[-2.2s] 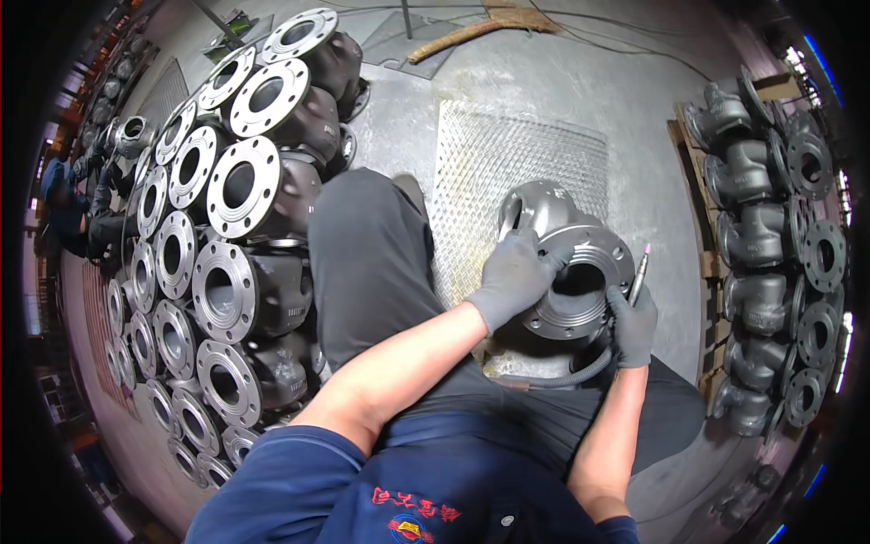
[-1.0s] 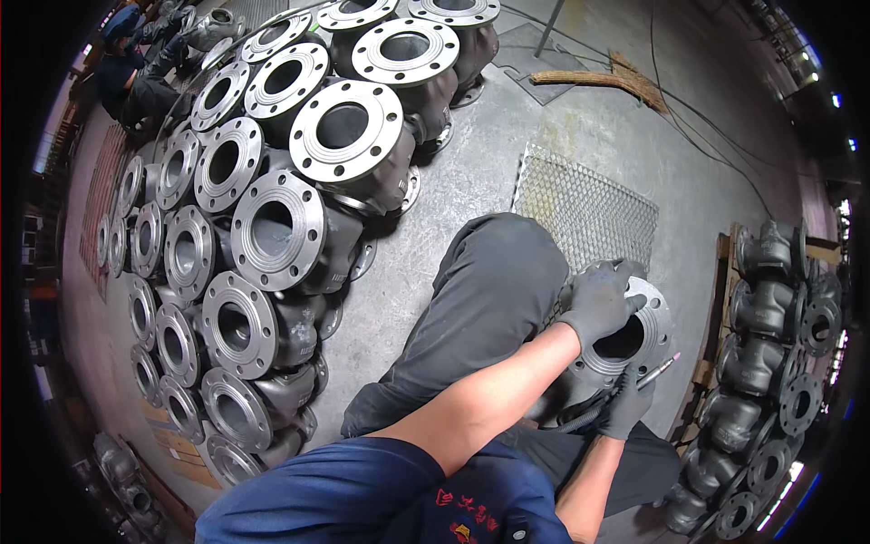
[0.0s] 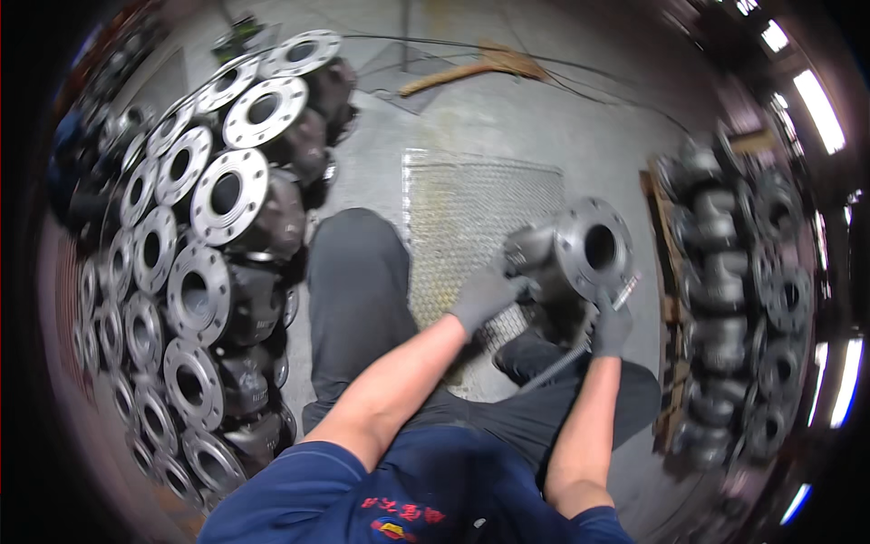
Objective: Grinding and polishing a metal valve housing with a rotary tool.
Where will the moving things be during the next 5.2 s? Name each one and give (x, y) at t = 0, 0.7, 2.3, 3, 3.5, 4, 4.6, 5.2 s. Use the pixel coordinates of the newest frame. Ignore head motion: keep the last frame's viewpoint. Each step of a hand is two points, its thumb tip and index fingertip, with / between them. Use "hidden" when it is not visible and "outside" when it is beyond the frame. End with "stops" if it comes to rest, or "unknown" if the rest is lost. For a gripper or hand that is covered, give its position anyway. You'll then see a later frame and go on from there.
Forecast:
flanged metal valve housing: (564, 265) (539, 236) stops
rotary grinder with pink tip: (620, 299) (532, 287) (498, 316) (407, 278) (238, 154) (224, 216) (219, 217) (259, 169)
straw hand broom: (478, 67) (478, 67) (478, 67) (478, 67) (478, 67) (478, 67) (501, 75) (447, 90)
left hand: (527, 279)/(512, 270) (513, 350)/(515, 337) (485, 347)/(470, 333) (389, 322)/(410, 325) (257, 168)/(250, 169) (258, 221)/(246, 213) (260, 217)/(248, 218) (275, 174)/(267, 164)
right hand: (602, 288)/(601, 292) (533, 284)/(510, 279) (498, 310)/(480, 313) (385, 273)/(386, 265) (444, 132)/(461, 133) (408, 102)/(426, 92) (477, 100)/(479, 96) (515, 169)/(504, 131)

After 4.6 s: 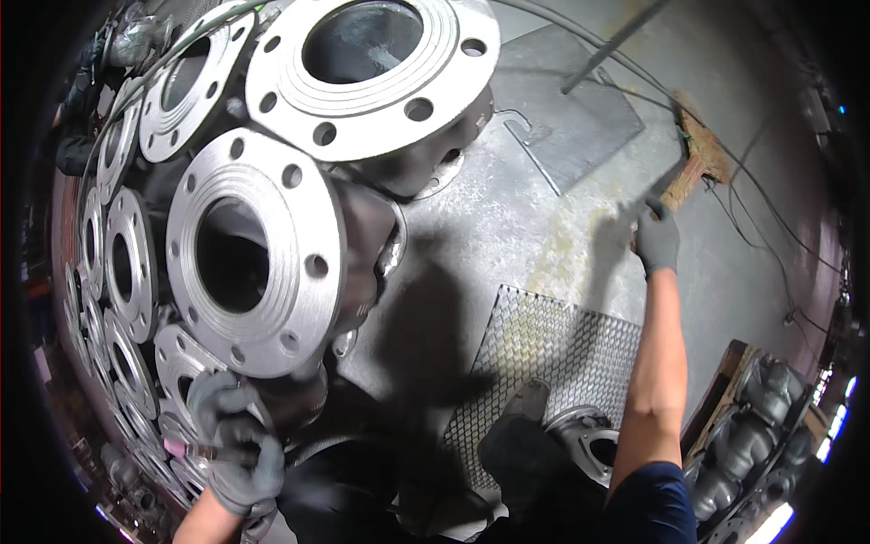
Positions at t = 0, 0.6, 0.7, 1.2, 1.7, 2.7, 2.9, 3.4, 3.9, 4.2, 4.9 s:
rotary grinder with pink tip: (211, 453) (254, 360) (258, 365) (255, 356) (270, 348) (256, 351) (260, 345) (231, 351) (244, 357) (247, 349) (235, 357)
straw hand broom: (687, 177) (651, 295) (591, 280) (571, 297) (567, 373) (572, 320) (688, 333) (455, 428) (537, 373) (621, 337) (502, 382)
left hand: (270, 441)/(251, 436) (286, 383)/(268, 350) (287, 383)/(268, 351) (288, 383)/(270, 350) (297, 377)/(276, 345) (292, 386)/(274, 364) (297, 383)/(275, 348) (269, 390)/(266, 359) (271, 389)/(272, 358) (275, 383)/(272, 354) (265, 390)/(266, 361)
right hand: (647, 213)/(649, 199) (633, 471)/(662, 443) (622, 458)/(639, 427) (637, 434)/(631, 396) (625, 526)/(641, 502) (640, 440)/(642, 411) (700, 429)/(712, 396) outside (669, 481)/(645, 463) (681, 507)/(688, 483) (628, 486)/(611, 462)

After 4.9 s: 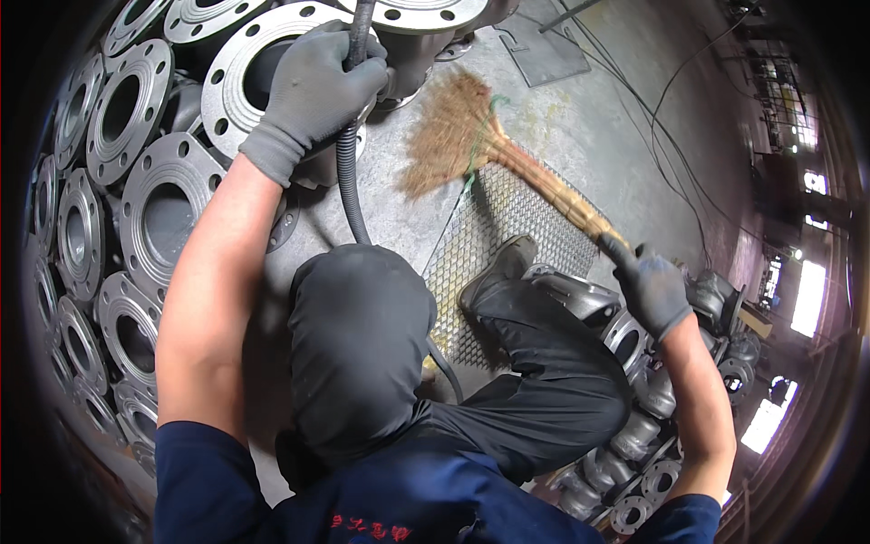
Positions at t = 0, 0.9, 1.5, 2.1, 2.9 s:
rotary grinder with pink tip: (360, 34) (355, 35) (330, 40) (322, 47) (306, 48)
straw hand broom: (514, 160) (643, 138) (645, 170) (663, 125) (645, 92)
left hand: (373, 65)/(372, 56) (366, 70)/(366, 63) (346, 76)/(352, 64) (340, 83)/(346, 70) (327, 89)/(336, 69)
right hand: (623, 272)/(606, 237) (672, 261)/(679, 228) (641, 256)/(652, 238) (651, 200)/(657, 190) (515, 144)/(523, 119)

